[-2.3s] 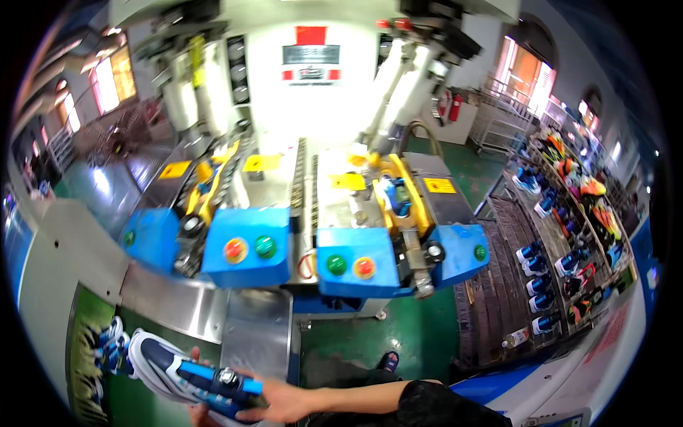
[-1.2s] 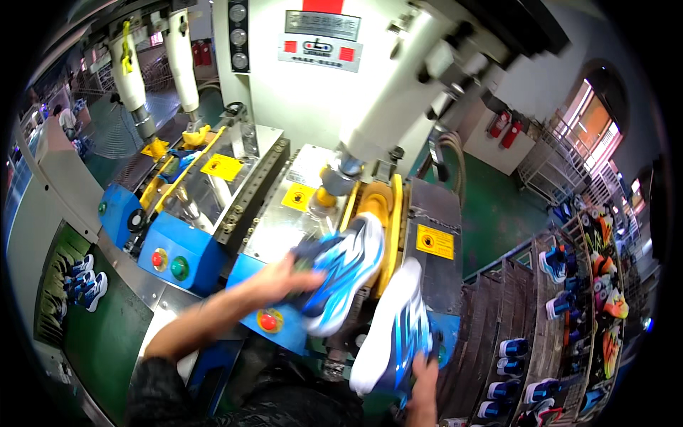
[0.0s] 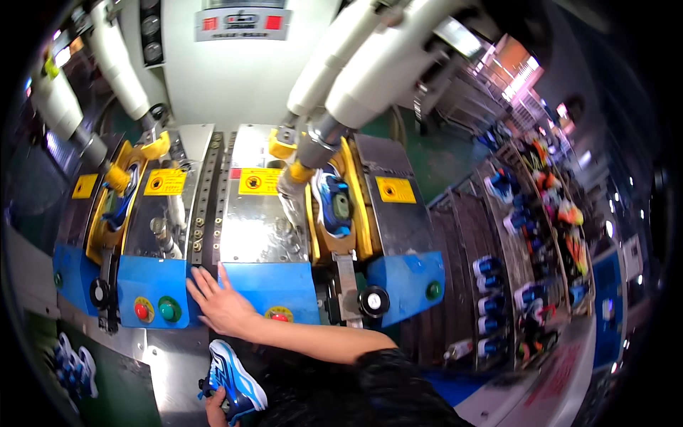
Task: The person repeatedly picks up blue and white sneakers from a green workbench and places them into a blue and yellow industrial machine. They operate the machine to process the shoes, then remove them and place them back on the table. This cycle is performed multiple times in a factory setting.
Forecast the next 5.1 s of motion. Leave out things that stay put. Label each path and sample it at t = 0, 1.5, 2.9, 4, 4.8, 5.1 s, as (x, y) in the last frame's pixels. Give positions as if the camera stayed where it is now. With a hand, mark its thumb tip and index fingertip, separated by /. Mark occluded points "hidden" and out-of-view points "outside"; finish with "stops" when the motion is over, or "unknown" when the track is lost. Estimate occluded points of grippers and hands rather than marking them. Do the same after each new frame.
blue and white sneaker: (234, 380) (154, 402) stops
blue and white sneaker: (121, 200) hidden (129, 193) (73, 345) outside hidden
blue and white sneaker: (85, 371) (96, 381) (114, 313) (104, 198) (95, 207) (95, 207)
left hand: (220, 387)/(227, 383) outside (119, 208)/(108, 197) (89, 385)/(90, 370) outside unknown
right hand: (200, 315)/(193, 282) (100, 383)/(89, 371) (140, 356)/(140, 332) (100, 208)/(119, 191) (197, 412)/(196, 414) outside/(183, 401)

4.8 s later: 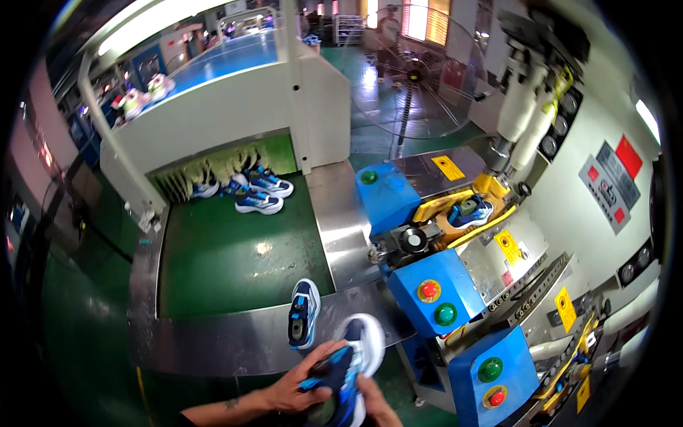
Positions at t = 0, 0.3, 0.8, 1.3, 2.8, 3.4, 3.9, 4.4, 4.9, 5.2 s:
blue and white sneaker: (304, 313) (304, 313) (301, 341) hidden hidden hidden hidden hidden hidden hidden
blue and white sneaker: (344, 371) (260, 350) (217, 297) outside hidden hidden hidden hidden hidden hidden
blue and white sneaker: (204, 189) (204, 189) (204, 189) (204, 189) (204, 189) (204, 189) (204, 189) (204, 189) (200, 189) (202, 206)
left hand: (331, 391)/(333, 346) (248, 317)/(260, 320) (210, 264)/(222, 271) outside unknown
right hand: (364, 370)/(346, 364) (316, 353)/(342, 346) (296, 353)/(316, 350) unknown

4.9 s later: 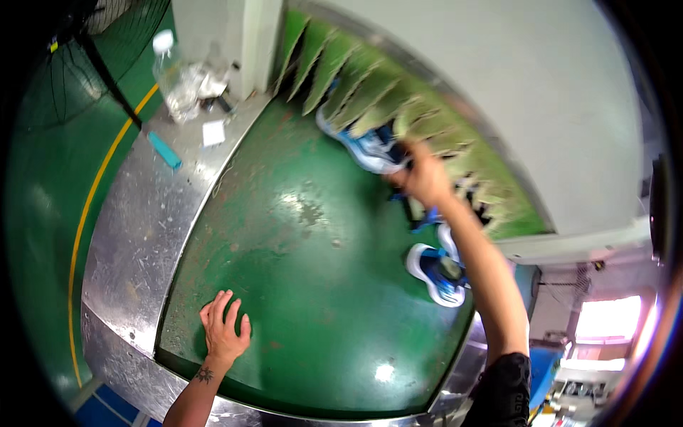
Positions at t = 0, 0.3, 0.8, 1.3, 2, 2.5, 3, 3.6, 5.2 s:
blue and white sneaker: (365, 143) (338, 167) outside outside outside outside outside outside hidden
blue and white sneaker: (435, 274) (435, 274) (435, 274) (435, 274) (435, 274) (435, 274) (435, 274) (435, 274) (458, 264)
left hand: (242, 320)/(235, 303) (232, 320)/(227, 304) (380, 371)/(368, 362) outside outside unknown
right hand: (381, 181)/(398, 156) (335, 165)/(371, 144) outside outside outside outside outside outside (451, 270)/(473, 252)

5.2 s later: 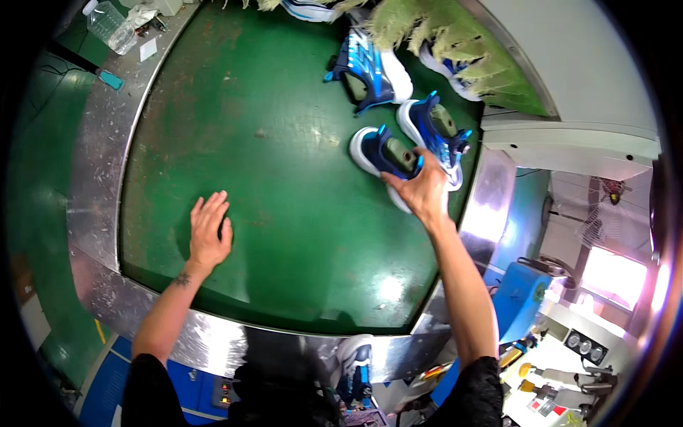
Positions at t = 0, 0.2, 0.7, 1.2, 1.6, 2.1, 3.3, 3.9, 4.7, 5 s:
blue and white sneaker: (533, 363) (533, 363) (533, 363) (533, 363) (528, 338) (518, 290) outside outside hidden hidden
blue and white sneaker: (388, 165) (367, 308) outside outside (494, 413) (537, 347) (536, 390) hidden hidden hidden
left hand: (226, 218)/(227, 201) (240, 224)/(235, 204) outside/(437, 424) (498, 378)/(512, 353) (528, 330)/(532, 321) (499, 275)/(490, 255) outside outside unknown
right hand: (389, 175)/(417, 151) (360, 308)/(380, 284) outside outside outside/(465, 416) (535, 341)/(529, 341) outside/(434, 426) (351, 402)/(390, 387) outside unknown

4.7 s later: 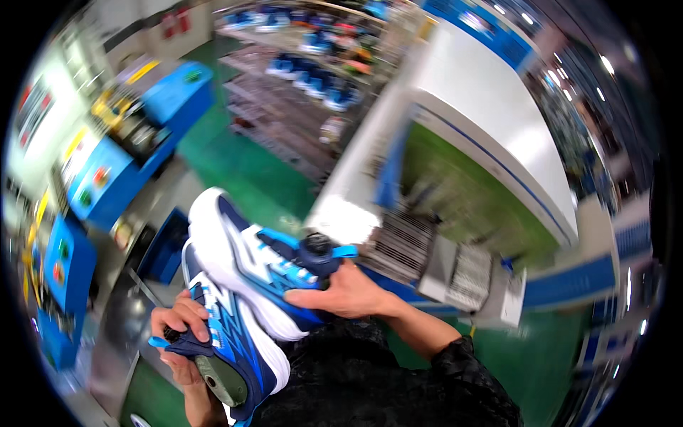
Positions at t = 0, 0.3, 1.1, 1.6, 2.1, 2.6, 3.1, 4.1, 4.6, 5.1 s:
blue and white sneaker: (261, 265) (484, 274) (495, 249) (422, 333) hidden hidden hidden hidden hidden hidden
blue and white sneaker: (235, 342) (438, 266) (431, 218) (431, 218) hidden hidden hidden hidden hidden hidden
blue and white sneaker: outside outside outside outside outside outside outside outside outside (144, 122)
left hand: (165, 360)/(180, 321) (420, 271)/(415, 259) (461, 270)/(464, 254) outside unknown
right hand: (291, 301)/(280, 251) (477, 287)/(495, 275) (502, 239)/(504, 236) (306, 297)/(296, 293) (171, 396)/(163, 398) (141, 362)/(139, 366) (166, 408)/(170, 408) outside outside (164, 115)/(163, 121)

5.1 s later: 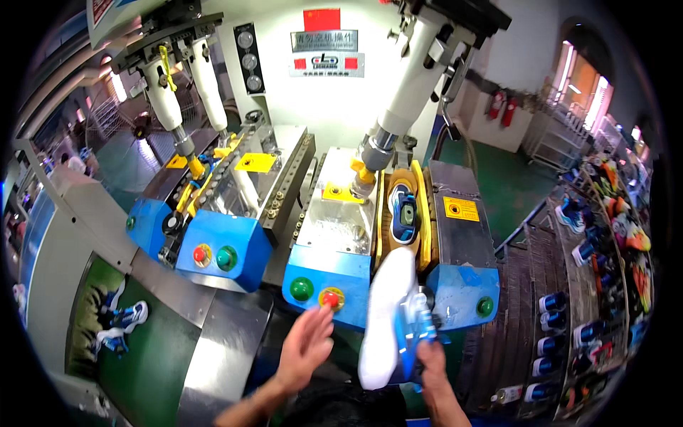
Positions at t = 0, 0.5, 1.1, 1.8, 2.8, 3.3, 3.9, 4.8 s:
blue and white sneaker: (402, 212) (393, 213) (268, 325) (265, 351) (198, 360) (206, 368) stops
blue and white sneaker: hidden hidden (227, 184) (227, 184) (227, 184) hidden hidden (236, 204)
blue and white sneaker: (397, 320) (453, 323) (414, 212) (394, 211) hidden hidden hidden hidden
blue and white sneaker: (126, 316) (126, 316) (126, 316) (126, 316) (126, 316) (130, 312) (146, 389) (233, 305)
left hand: (331, 339)/(318, 305) (398, 217)/(381, 198) (255, 373)/(252, 352) (251, 368)/(255, 366) (233, 362)/(211, 361) (152, 401)/(144, 401) (134, 378)/(158, 378) (241, 214)/(225, 201)
right hand: (415, 347)/(412, 330) (476, 359)/(472, 347) (409, 203)/(418, 203) (377, 229)/(394, 207) (237, 350)/(238, 342) (132, 312)/(120, 294) (145, 390)/(127, 376) (227, 335)/(244, 312)

